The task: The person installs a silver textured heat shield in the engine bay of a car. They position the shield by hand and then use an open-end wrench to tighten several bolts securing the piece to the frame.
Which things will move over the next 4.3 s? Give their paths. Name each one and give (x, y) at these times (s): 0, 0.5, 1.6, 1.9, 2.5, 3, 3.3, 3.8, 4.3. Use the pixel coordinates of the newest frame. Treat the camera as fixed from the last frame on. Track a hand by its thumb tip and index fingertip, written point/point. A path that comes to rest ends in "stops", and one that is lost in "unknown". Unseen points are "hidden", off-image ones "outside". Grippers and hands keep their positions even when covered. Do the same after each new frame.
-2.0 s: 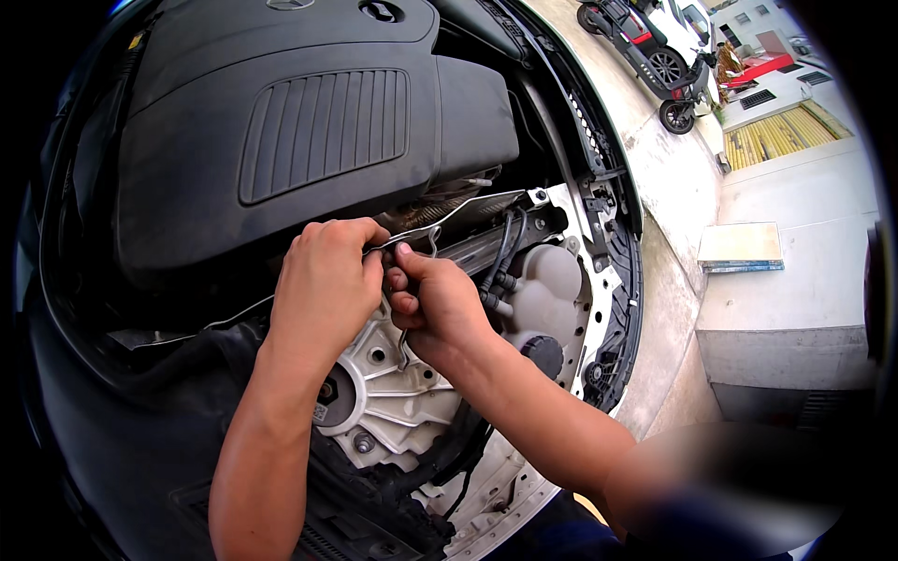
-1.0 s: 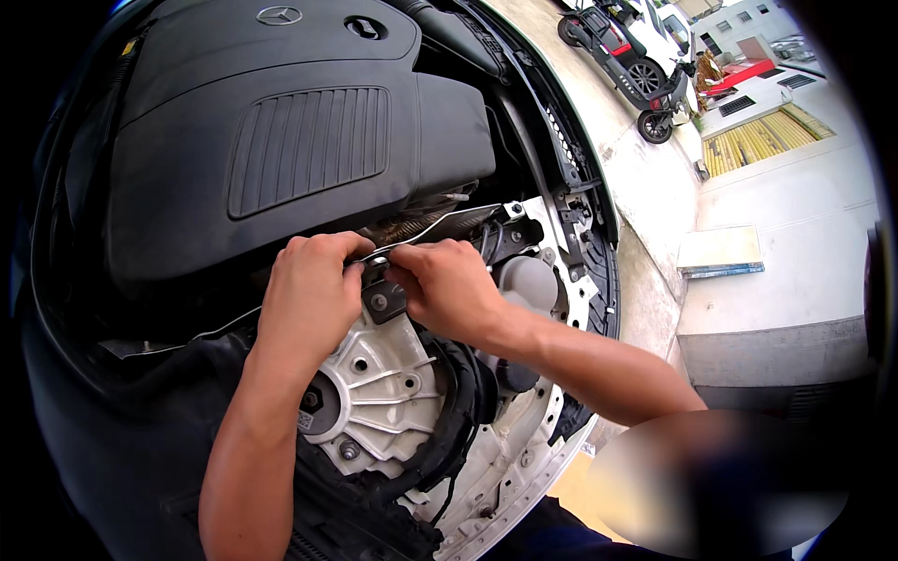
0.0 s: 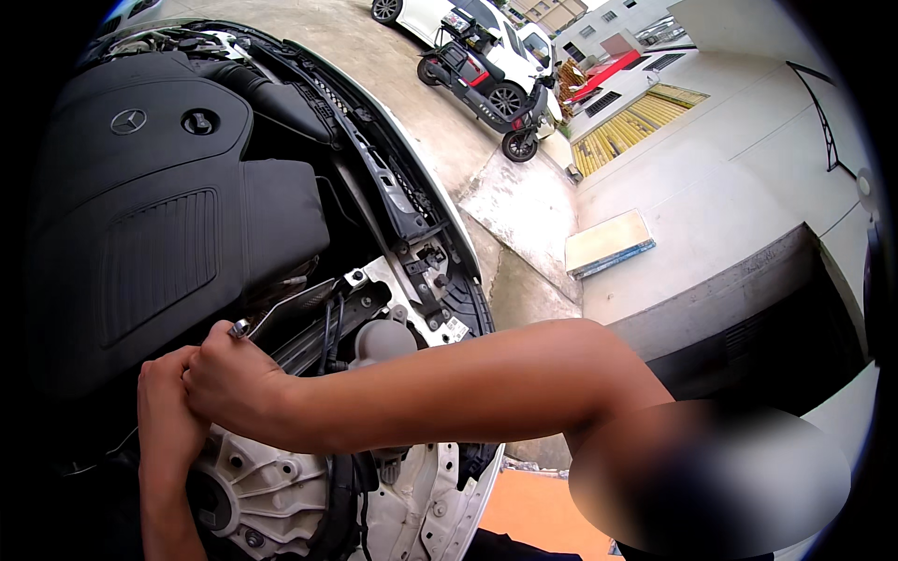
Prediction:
silver textured heat shield: (269, 311) (254, 325) (248, 325) (251, 336) (222, 350) (212, 350) (231, 347) (248, 330) (251, 336)
silver metal wrench: (236, 332) (233, 354) (229, 357) (240, 362) (318, 308) (308, 309) (236, 361) (229, 367) (365, 272)
left hand: (204, 384)/(206, 360) (205, 363)/(206, 346) (197, 367)/(198, 348) (207, 365)/(209, 348) (204, 368)/(207, 349) (206, 372)/(206, 348) (201, 369)/(204, 351) (201, 371)/(204, 353) (215, 385)/(207, 364)
right hand: (232, 386)/(240, 385) (254, 363)/(250, 360) (249, 368)/(250, 364) (248, 365)/(249, 359) (262, 367)/(265, 361) (255, 377)/(259, 373) (256, 371)/(256, 365) (247, 379)/(258, 372) (373, 274)/(369, 269)

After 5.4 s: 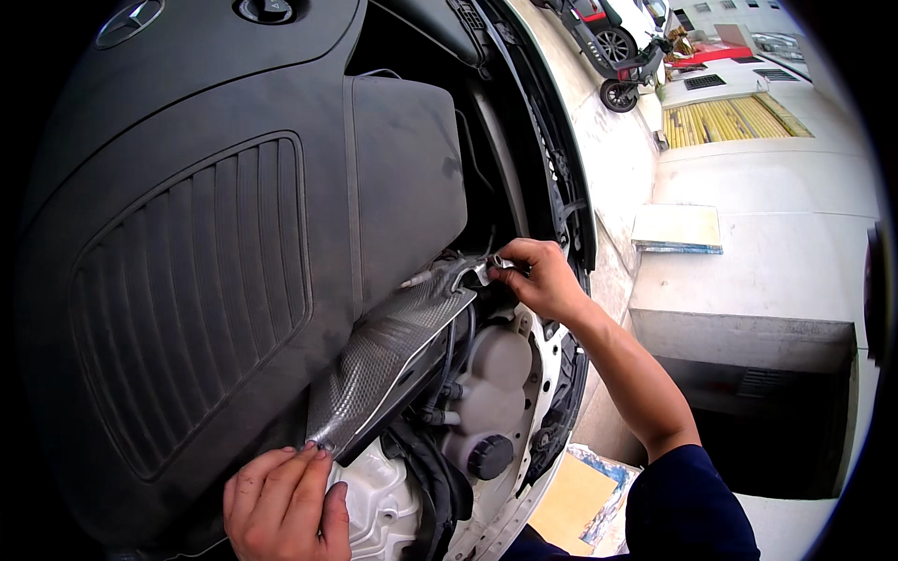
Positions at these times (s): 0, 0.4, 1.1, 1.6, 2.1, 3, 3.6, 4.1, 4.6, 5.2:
silver textured heat shield: (368, 372) (368, 380) (421, 307) (343, 389) (382, 352) stops
silver metal wrench: (501, 262) (485, 270) (458, 268) (495, 237) (469, 230) (480, 249) (485, 261) (483, 255) (579, 381) (586, 361)
left hand: (332, 488)/(327, 456) (316, 468)/(302, 438) (412, 322)/(406, 316) (417, 302)/(420, 303) (497, 290)/(468, 285) (479, 292)/(466, 284) (482, 303)/(468, 286) (514, 284)/(500, 285) (580, 418)/(570, 419) (584, 390)/(578, 392)
right hand: (502, 274)/(500, 263) (509, 269)/(498, 262) (484, 271)/(479, 263) (504, 241)/(499, 230) (496, 240)/(460, 241) (488, 267)/(472, 261) (488, 253)/(479, 259) (487, 244)/(476, 253) (478, 239)/(467, 242) (469, 237)/(506, 243)

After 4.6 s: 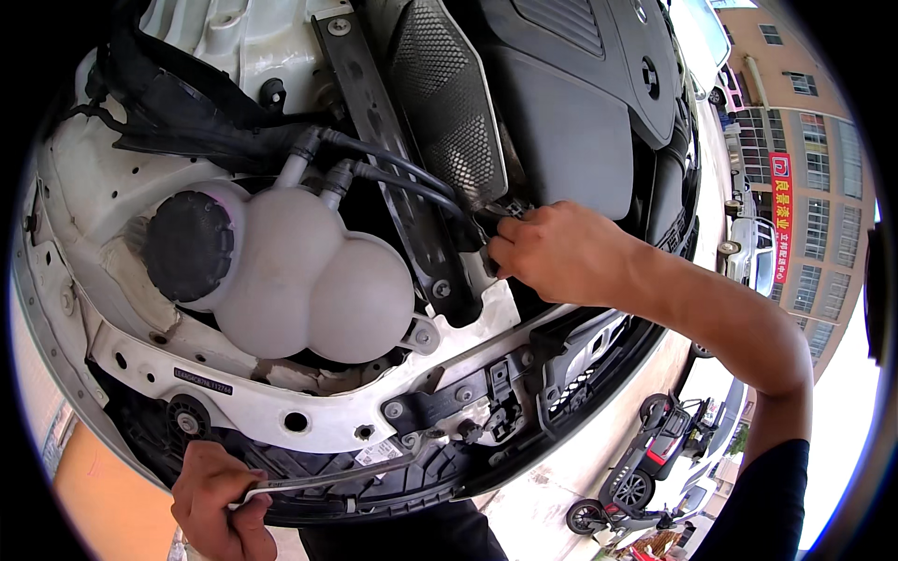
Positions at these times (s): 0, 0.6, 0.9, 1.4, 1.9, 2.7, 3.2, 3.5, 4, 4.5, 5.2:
silver metal wrench: (337, 475) (362, 496) (361, 487) (353, 488) (353, 484) (373, 503) (483, 313) (479, 309) (441, 278) (411, 331) (419, 365)
left hand: (259, 491)/(249, 473) (301, 512)/(296, 500) (305, 506)/(297, 495) (305, 513)/(300, 492) (308, 511)/(301, 493) (325, 498)/(313, 475) (473, 270)/(498, 264) (456, 257)/(490, 258) (474, 260)/(493, 255) (440, 303)/(457, 269) (446, 313)/(451, 279)
right hand: (521, 264)/(513, 253) (514, 261)/(521, 304) (524, 265)/(544, 273) (529, 268)/(534, 289) (536, 275)/(551, 270) (491, 306)/(510, 324) (486, 343)/(472, 330) (477, 348)/(486, 315) (388, 301)/(410, 275) (365, 372)/(340, 369) (392, 421)/(374, 431)

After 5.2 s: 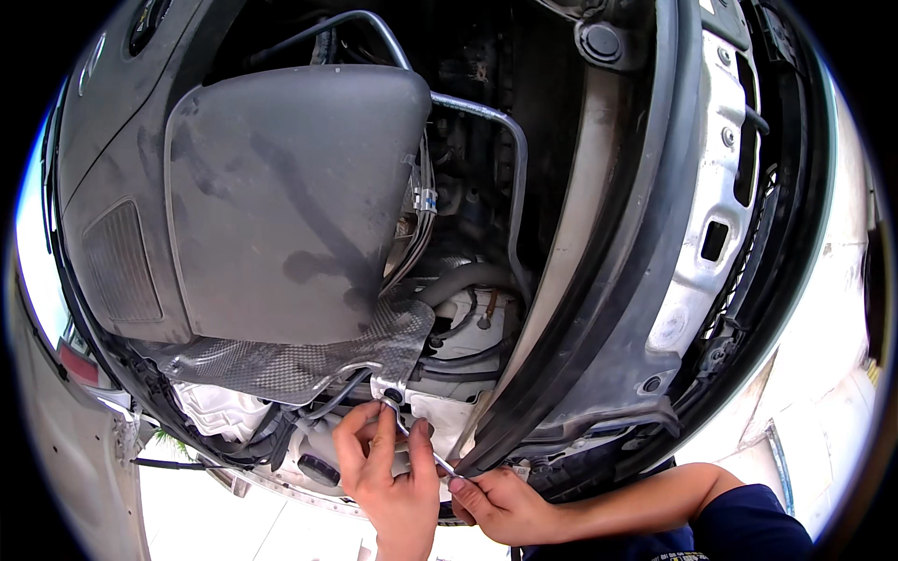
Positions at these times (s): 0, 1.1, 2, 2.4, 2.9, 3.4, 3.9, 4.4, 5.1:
silver metal wrench: (438, 459) (403, 392) (414, 400) (448, 465) (413, 385) (472, 433) (475, 438) (442, 471) (412, 542)
left hand: (416, 429)/(394, 409) (402, 425)/(402, 395) (410, 439)/(409, 424) (427, 453)/(417, 420) (401, 444)/(409, 413) (436, 443)/(423, 399) (425, 441)/(424, 394) (419, 436)/(423, 396) (391, 534)/(365, 516)
right hand: (452, 489)/(449, 495) (384, 487)/(374, 464) (405, 488)/(390, 463) (462, 493)/(461, 499) (397, 488)/(386, 490) (502, 462)/(503, 489) (499, 466)/(516, 488) (445, 466)/(446, 491) (452, 554)/(471, 541)

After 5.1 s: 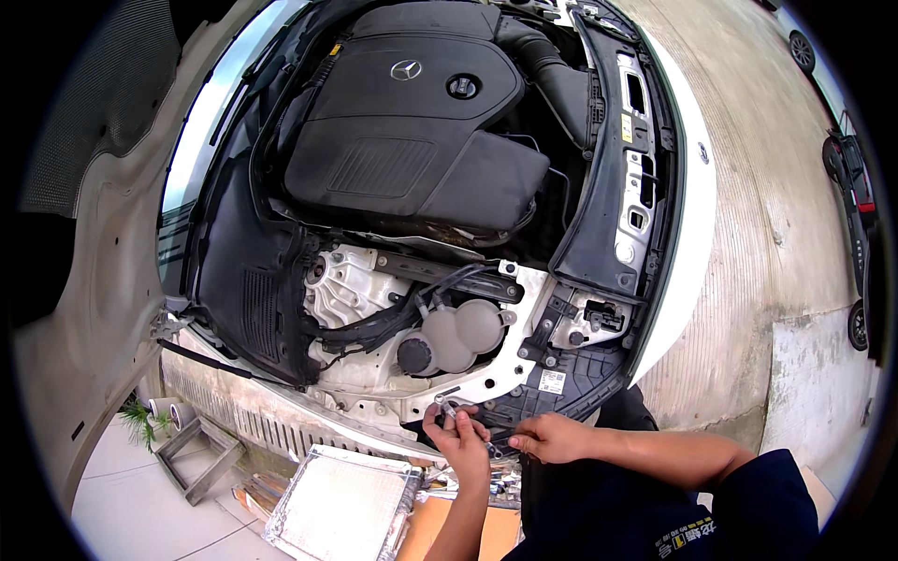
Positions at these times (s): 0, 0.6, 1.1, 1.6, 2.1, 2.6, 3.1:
silver metal wrench: (474, 429) (487, 496) (402, 260) (408, 269) (407, 267) (526, 494) (602, 515)
left hand: (461, 413)/(439, 403) (493, 491)/(499, 501) (409, 278)/(398, 244) (397, 275)/(406, 262) (396, 275)/(404, 253) (535, 496)/(523, 490) (606, 510)/(606, 508)
right hand: (510, 436)/(521, 439) (569, 201)/(568, 182) (613, 188)/(615, 159) (609, 188)/(625, 162) (614, 187)/(617, 166) (598, 177)/(601, 155) (619, 89)/(614, 63)

